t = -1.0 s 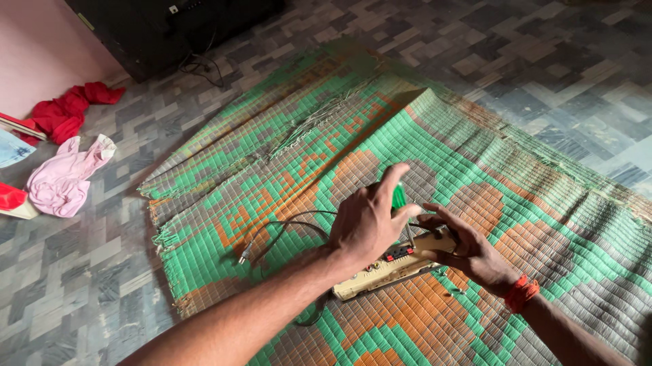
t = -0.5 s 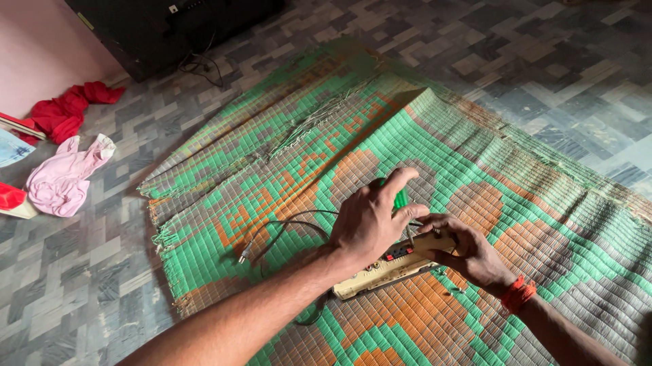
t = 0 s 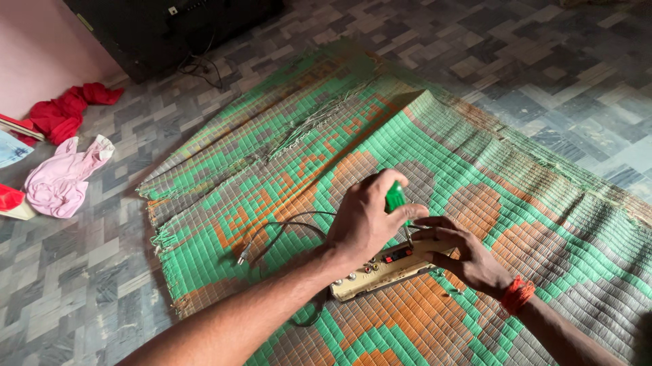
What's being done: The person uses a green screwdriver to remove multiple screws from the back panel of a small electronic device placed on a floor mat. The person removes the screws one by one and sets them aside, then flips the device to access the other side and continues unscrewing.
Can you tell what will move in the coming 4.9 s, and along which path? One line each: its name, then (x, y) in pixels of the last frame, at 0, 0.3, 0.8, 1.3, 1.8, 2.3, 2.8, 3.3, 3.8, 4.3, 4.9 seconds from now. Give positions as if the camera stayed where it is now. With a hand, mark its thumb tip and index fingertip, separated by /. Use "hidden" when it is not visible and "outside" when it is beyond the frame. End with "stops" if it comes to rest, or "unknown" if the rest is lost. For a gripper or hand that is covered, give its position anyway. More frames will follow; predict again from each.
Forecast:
green screwdriver: (398, 206) (386, 203) (372, 203) (363, 216) (366, 218) (374, 220) (378, 218) (372, 221) (383, 221) (382, 219) (376, 226)
left hand: (423, 211)/(403, 187) (409, 195)/(382, 179) (387, 182)/(363, 173) (380, 207)/(363, 188) (385, 208)/(370, 187) (367, 221)/(386, 197) (387, 219)/(399, 177) (385, 225)/(391, 179) (394, 216)/(399, 175) (399, 216)/(398, 180) (395, 211)/(389, 179)
right hand: (424, 257)/(413, 240) (420, 259)/(413, 240) (419, 258)/(416, 245) (423, 251)/(419, 247) (423, 251)/(422, 249) (423, 252)/(423, 249) (424, 251)/(419, 248) (423, 251)/(420, 249) (423, 252)/(420, 246) (421, 253)/(420, 251) (422, 254)/(421, 253)

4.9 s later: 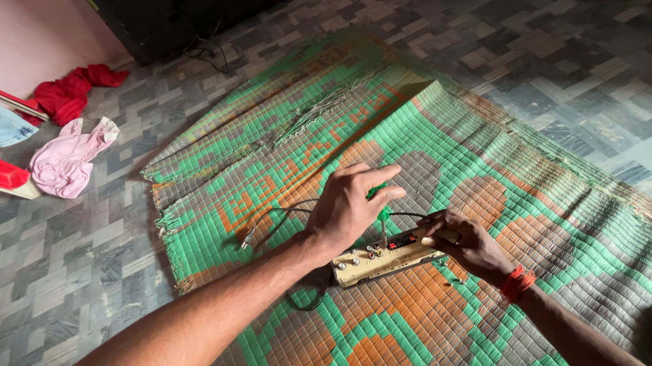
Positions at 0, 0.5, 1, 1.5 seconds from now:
green screwdriver: (382, 211) (384, 212) (383, 224) (383, 225)
left hand: (401, 197)/(396, 165) (406, 212)/(406, 183) (387, 211)/(386, 201) (400, 195)/(373, 200)

